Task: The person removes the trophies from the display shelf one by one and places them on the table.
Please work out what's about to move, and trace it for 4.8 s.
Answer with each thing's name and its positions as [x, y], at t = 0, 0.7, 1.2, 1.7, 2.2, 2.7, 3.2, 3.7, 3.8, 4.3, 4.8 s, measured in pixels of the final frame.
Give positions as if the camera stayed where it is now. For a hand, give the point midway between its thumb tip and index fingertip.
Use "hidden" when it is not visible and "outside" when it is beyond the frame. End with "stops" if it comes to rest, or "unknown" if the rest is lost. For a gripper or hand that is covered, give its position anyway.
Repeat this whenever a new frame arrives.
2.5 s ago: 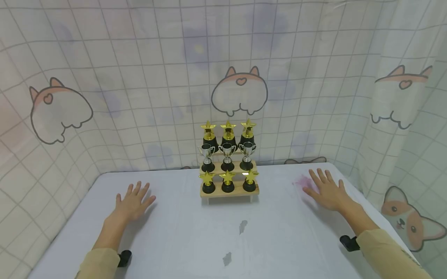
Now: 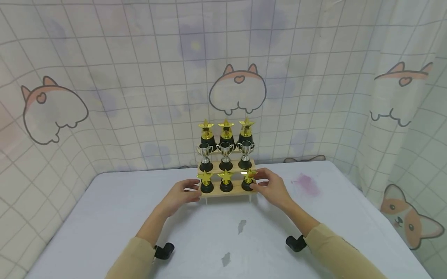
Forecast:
small gold star trophy: [248, 181] [248, 180] [247, 181] [248, 181] [249, 181] [242, 184] [233, 192] [226, 200] [223, 202] [220, 209] [218, 214]
right hand: [251, 177] [245, 181] [245, 181] [246, 181] [247, 179] [241, 183] [232, 190] [224, 198] [223, 200] [219, 205] [216, 212]

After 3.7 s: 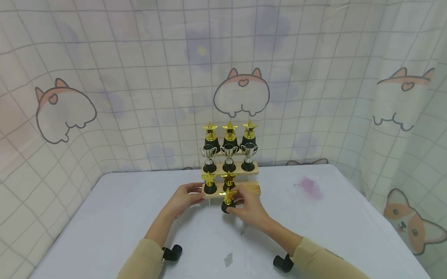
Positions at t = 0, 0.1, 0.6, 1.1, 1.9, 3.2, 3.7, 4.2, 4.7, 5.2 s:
small gold star trophy: [228, 201] [226, 203] [223, 210] [220, 215] [215, 215] stops
right hand: [227, 199] [226, 201] [222, 206] [219, 213] [216, 213] [231, 198] [235, 185] [230, 183] stops

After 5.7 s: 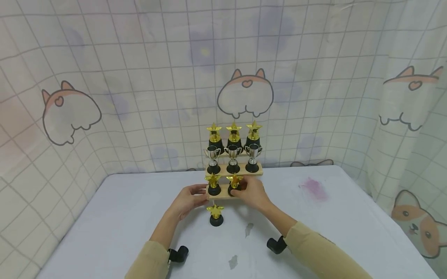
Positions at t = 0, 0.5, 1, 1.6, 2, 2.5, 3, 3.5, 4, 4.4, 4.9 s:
small gold star trophy: [234, 185] [237, 187] [239, 192] [239, 202] [238, 210] [238, 215] [237, 215] stops
right hand: [233, 187] [236, 186] [238, 191] [237, 201] [236, 208] [237, 215] [236, 214] [234, 212] [239, 209] [245, 197] [231, 187]

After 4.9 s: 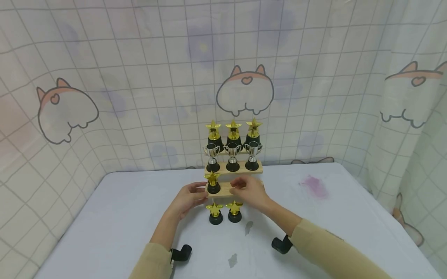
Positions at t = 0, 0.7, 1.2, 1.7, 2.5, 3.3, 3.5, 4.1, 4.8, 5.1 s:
small gold star trophy: [213, 183] [213, 183] [213, 183] [213, 183] [219, 183] [232, 185] [232, 185] [234, 187] [242, 190] [245, 192]
right hand: [230, 185] [218, 183] [215, 183] [212, 185] [219, 184] [231, 187] [232, 187] [233, 189] [240, 189] [244, 191]

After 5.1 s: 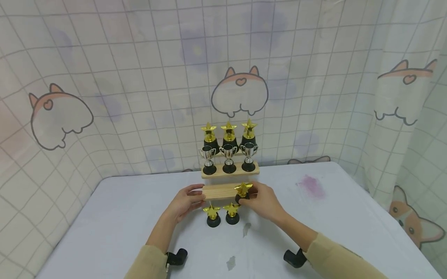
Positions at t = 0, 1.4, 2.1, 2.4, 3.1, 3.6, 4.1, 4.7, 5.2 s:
small gold star trophy: [242, 194] [253, 208] stops
right hand: [241, 193] [250, 206] [249, 207] [249, 208] [263, 200] [260, 180] [254, 162] [249, 158] [248, 160]

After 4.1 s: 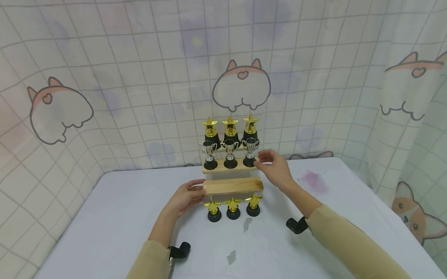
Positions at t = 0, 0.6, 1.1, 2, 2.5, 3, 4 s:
silver cup trophy: [250, 152] [250, 152] [251, 152] [250, 153] [254, 151] [256, 155] [248, 174]
right hand: [255, 158] [251, 153] [249, 155] [247, 156] [251, 154] [253, 158] [245, 177]

